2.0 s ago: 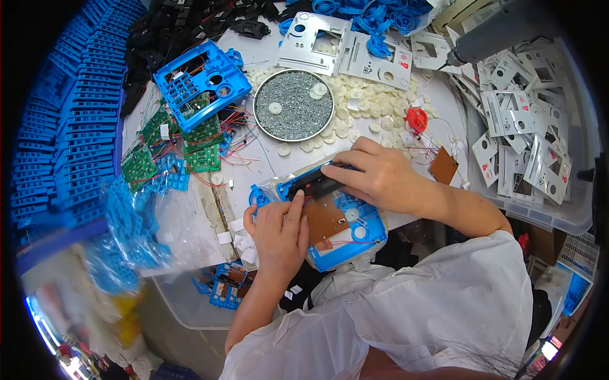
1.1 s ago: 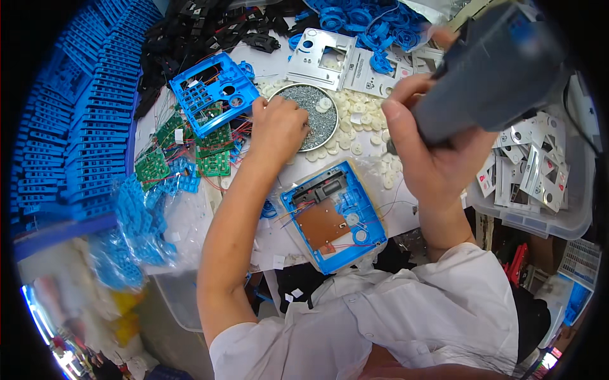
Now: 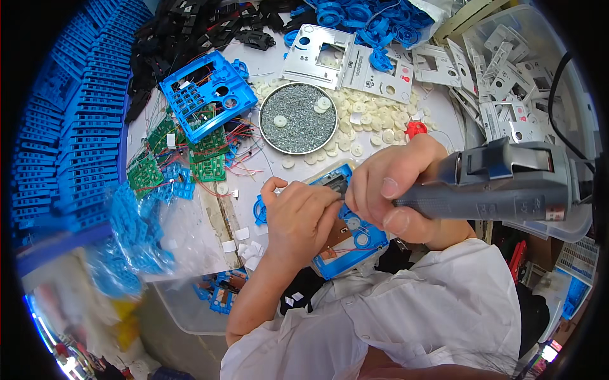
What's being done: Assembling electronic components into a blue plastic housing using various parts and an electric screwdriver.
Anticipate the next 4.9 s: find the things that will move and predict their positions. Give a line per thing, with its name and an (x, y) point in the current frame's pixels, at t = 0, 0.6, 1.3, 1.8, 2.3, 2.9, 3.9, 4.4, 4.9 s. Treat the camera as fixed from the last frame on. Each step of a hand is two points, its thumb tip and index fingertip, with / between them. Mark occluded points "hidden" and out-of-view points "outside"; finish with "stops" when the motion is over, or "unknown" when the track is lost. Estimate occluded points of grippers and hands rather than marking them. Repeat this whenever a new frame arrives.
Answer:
blue housing with brown circuit board: (338, 220) (339, 222) (331, 228) (335, 222) (336, 226) (289, 264) (234, 323) (236, 287) (245, 297)
gray electric screwdriver: (490, 186) (430, 148) (411, 119) (511, 94) stops
round blue plastic knob: (381, 60) (381, 60) (381, 60) (381, 60) (381, 60) (381, 60) (381, 60) (381, 60) (397, 78)
left hand: (336, 203)/(333, 200) (331, 204)/(327, 192) (330, 205)/(326, 190) (329, 266)/(323, 252) (327, 277)/(322, 274) (276, 281)/(267, 254) (230, 336)/(227, 322) (245, 291)/(249, 293) (230, 298)/(224, 289)
right hand: (380, 223)/(387, 179) (335, 173)/(342, 145) (334, 168)/(336, 136) (443, 136)/(484, 100) (339, 198)/(334, 180) (294, 236)/(281, 218) (355, 226)/(346, 217) (383, 117)/(384, 98) (384, 89)/(396, 66)

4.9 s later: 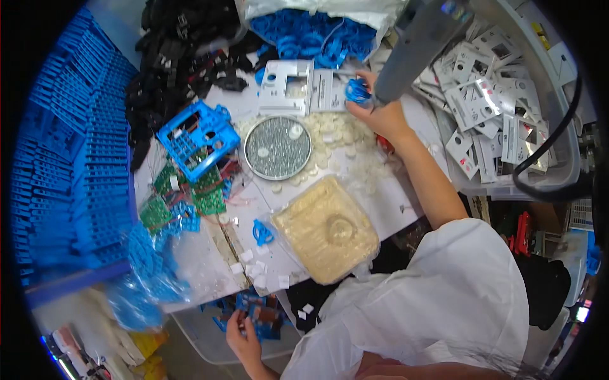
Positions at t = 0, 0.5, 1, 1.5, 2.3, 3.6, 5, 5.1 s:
round blue plastic knob: (358, 91) (341, 230) (339, 229) (343, 227) stops
blue housing with keypad holes: (197, 140) (197, 140) (197, 140) (197, 140) (197, 140) (197, 140) (181, 236) (224, 241)
white printed faceplate: hidden hidden hidden hidden hidden (466, 114) (396, 229) (395, 223)
left hand: (247, 318)/(240, 311) (328, 262)/(329, 251) (340, 254)/(343, 240) (343, 261)/(344, 242) (195, 229)/(188, 215) (210, 255)/(200, 236) (201, 259)/(197, 248) (202, 273)/(207, 255)
right hand: (350, 104)/(357, 80) (346, 242)/(336, 215) (345, 226)/(343, 219) (373, 195)/(369, 189) (367, 201)/(361, 193) (460, 120)/(467, 105) (396, 210)/(374, 184) (373, 209)/(350, 184)

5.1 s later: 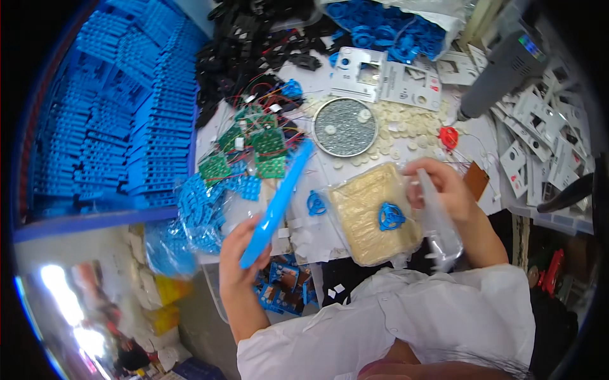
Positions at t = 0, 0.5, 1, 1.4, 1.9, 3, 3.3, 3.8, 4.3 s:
blue housing with keypad holes: (277, 204) (262, 210) (332, 208) (337, 211) (343, 213) (335, 223) (335, 226) (334, 229) (328, 220)
white printed faceplate: (438, 220) (316, 207) (341, 226) (339, 230) (342, 231) (338, 241) (338, 243) (332, 246) (327, 234)
left hand: (248, 233)/(256, 218) (251, 250)/(246, 240) (286, 228)/(301, 212) (308, 236)/(302, 211) (311, 238)/(310, 216) (284, 252)/(297, 227) (293, 257)/(298, 229) (290, 249)/(295, 227) (284, 235)/(293, 220)
right hand: (420, 202)/(402, 175) (351, 188)/(337, 184) (360, 211)/(359, 213) (359, 217)/(359, 216) (364, 218)/(368, 216) (366, 225)/(367, 207) (364, 224)/(364, 210) (359, 242)/(351, 198) (364, 254)/(352, 212)

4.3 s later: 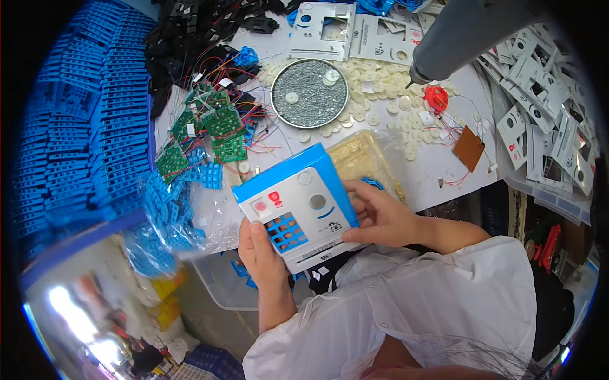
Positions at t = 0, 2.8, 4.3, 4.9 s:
blue housing with keypad holes: (298, 207) (352, 196) (354, 197) (349, 192)
left hand: (252, 226)/(262, 205) (330, 218)/(296, 189) (329, 223)/(298, 194) (328, 216)/(295, 187)
right hand: (345, 240)/(329, 190) (387, 198)/(377, 177) (389, 199)/(384, 161) (381, 194)/(372, 167)

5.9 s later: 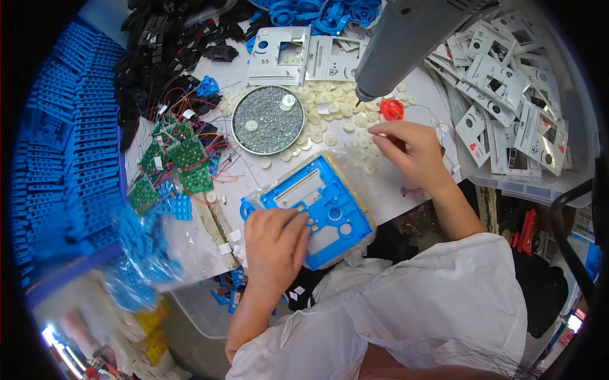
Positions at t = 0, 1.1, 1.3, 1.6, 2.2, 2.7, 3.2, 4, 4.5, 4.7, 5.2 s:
small white plastic gear: (372, 132) (336, 215) (334, 214) hidden hidden hidden (335, 213) hidden hidden hidden hidden
left hand: (308, 237)/(307, 218) (325, 243)/(335, 226) (325, 242)/(333, 225) (326, 241)/(335, 222) (325, 241)/(336, 219) (328, 240)/(336, 219) (330, 245)/(334, 221) (324, 241)/(333, 219) (315, 241)/(329, 219) (312, 240)/(327, 219) (320, 240)/(332, 218)
right hand: (377, 142)/(373, 132) (344, 215)/(351, 211) (341, 215)/(347, 211) (344, 215)/(345, 208) (341, 214)/(343, 206) (345, 214)/(344, 206) (358, 231)/(343, 213) (357, 232)/(343, 213) (352, 242)/(341, 214) (349, 248)/(342, 216) (343, 214)/(346, 208)

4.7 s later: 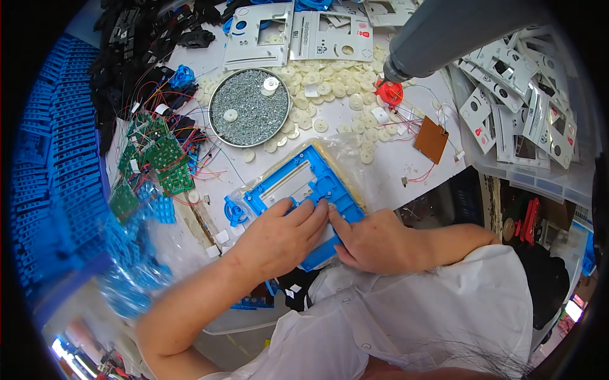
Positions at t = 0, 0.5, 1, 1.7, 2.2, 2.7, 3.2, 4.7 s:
left hand: (304, 240)/(320, 215) (313, 239)/(324, 215) (310, 244)/(327, 214) (317, 243)/(323, 219) (316, 249)/(324, 223) (307, 263)/(313, 248) (318, 243)/(323, 227) (286, 245)/(289, 228)
right hand: (345, 246)/(336, 210) (337, 209)/(340, 203) (332, 210)/(338, 203) (341, 209)/(341, 203) (349, 223)/(337, 212) (350, 226)/(345, 218) (350, 210)/(341, 200) (399, 145)/(401, 123)

